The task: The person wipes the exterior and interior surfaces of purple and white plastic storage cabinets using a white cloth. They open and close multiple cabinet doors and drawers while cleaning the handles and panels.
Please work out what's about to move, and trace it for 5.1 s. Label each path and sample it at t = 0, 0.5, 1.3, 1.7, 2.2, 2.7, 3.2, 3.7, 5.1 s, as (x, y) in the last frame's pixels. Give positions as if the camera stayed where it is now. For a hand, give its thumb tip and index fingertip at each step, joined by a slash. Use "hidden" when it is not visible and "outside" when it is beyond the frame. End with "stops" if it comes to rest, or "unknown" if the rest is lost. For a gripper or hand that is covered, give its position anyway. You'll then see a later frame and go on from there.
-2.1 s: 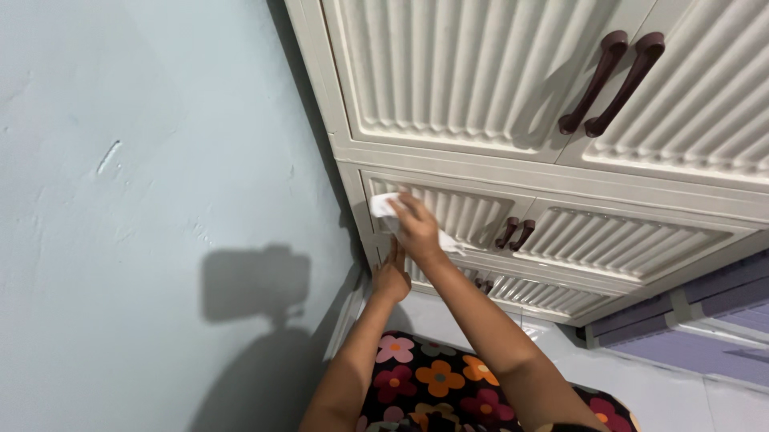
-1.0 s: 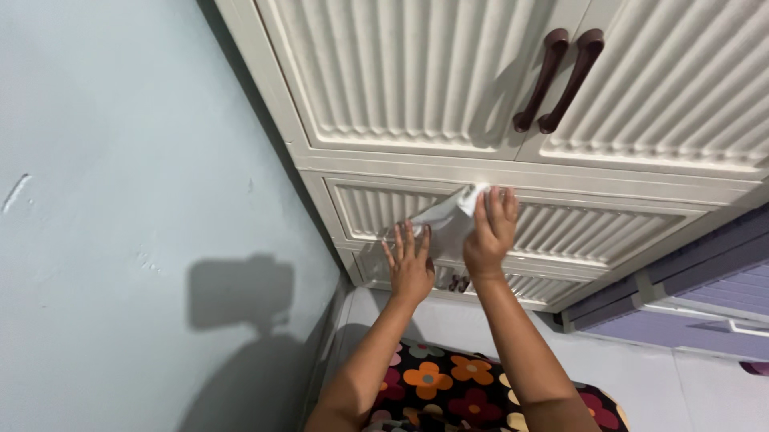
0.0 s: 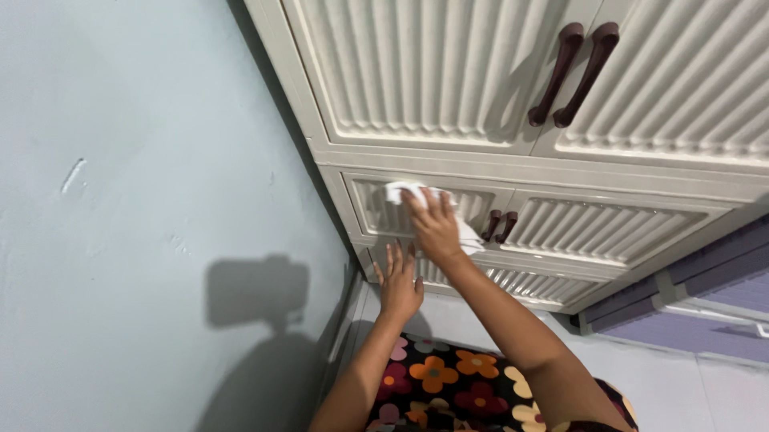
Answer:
white cleaning cloth: (433, 210) (529, 214) (526, 221) (509, 263) (569, 268) (548, 272) (606, 231) (698, 134) (641, 116)
left hand: (419, 280)/(409, 246) (491, 242)/(482, 230) (495, 240)/(482, 234) (496, 240)/(478, 233) (504, 233)/(487, 233) (503, 234)/(486, 232) (498, 234)/(479, 235) (499, 236)/(481, 234) (533, 140)/(509, 89)
right hand: (421, 216)/(406, 195) (545, 225)/(553, 204) (521, 239)/(516, 219) (521, 269)/(514, 258) (569, 280)/(570, 261) (561, 280)/(558, 264) (582, 237)/(592, 238) (647, 129)/(698, 108) (624, 139)/(637, 104)

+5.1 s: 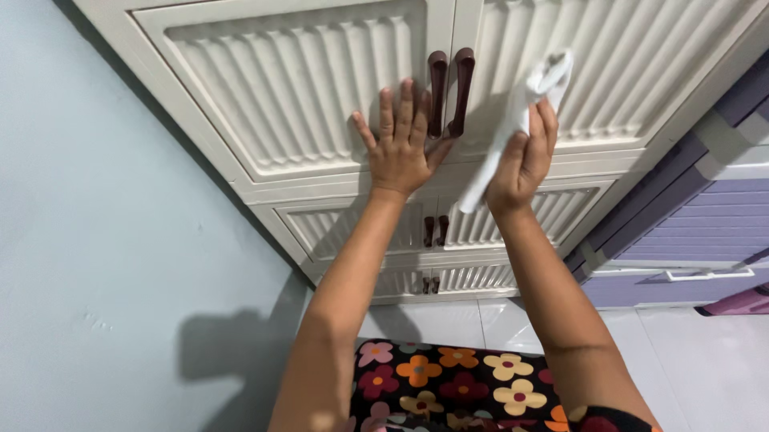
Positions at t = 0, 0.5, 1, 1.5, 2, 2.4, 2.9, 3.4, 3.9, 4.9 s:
white cleaning cloth: (526, 110) (471, 132) (449, 53) (451, 151) (466, 229) (462, 274) (430, 182) (525, 166) (508, 72) (433, 228)
left hand: (450, 143)/(421, 101) (430, 134)/(423, 95) (427, 164)/(416, 123) (450, 202)/(434, 168) (468, 252)/(475, 201) (448, 271)/(464, 254) (402, 177)/(401, 149) (398, 177)/(394, 153) (393, 177)/(388, 153) (397, 182)/(388, 158)
right hand: (519, 132)/(520, 101) (448, 143)/(444, 122) (412, 86)/(418, 48) (430, 187)/(430, 163) (484, 235)/(479, 214) (465, 285)/(470, 232) (428, 201)/(421, 176) (507, 175)/(509, 162) (481, 106)/(494, 82) (438, 243)/(423, 227)

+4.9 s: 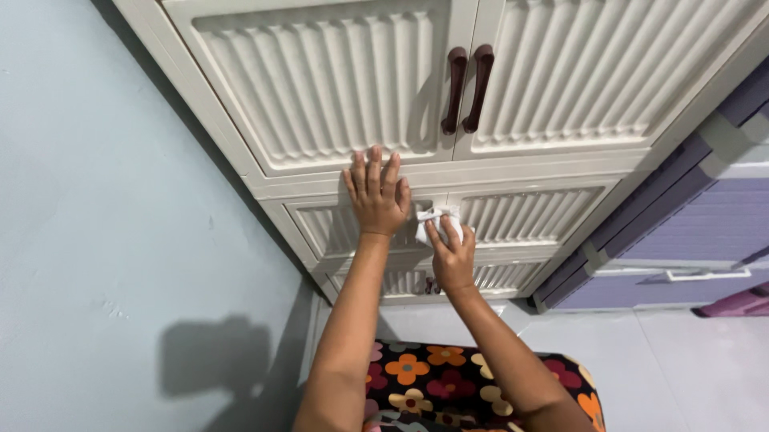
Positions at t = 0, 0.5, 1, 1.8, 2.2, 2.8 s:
white cleaning cloth: (437, 226) (464, 243) (460, 253) (506, 248) (502, 256) (466, 262)
left hand: (404, 179)/(396, 155) (420, 216)/(405, 188) (418, 218)/(403, 191) (431, 267)/(426, 238) (429, 270)/(423, 243) (423, 273)/(421, 244)
right hand: (442, 240)/(428, 224) (465, 264)/(459, 244) (462, 265)/(455, 247) (494, 265)/(502, 241) (504, 260)/(490, 248) (472, 272)/(460, 256)

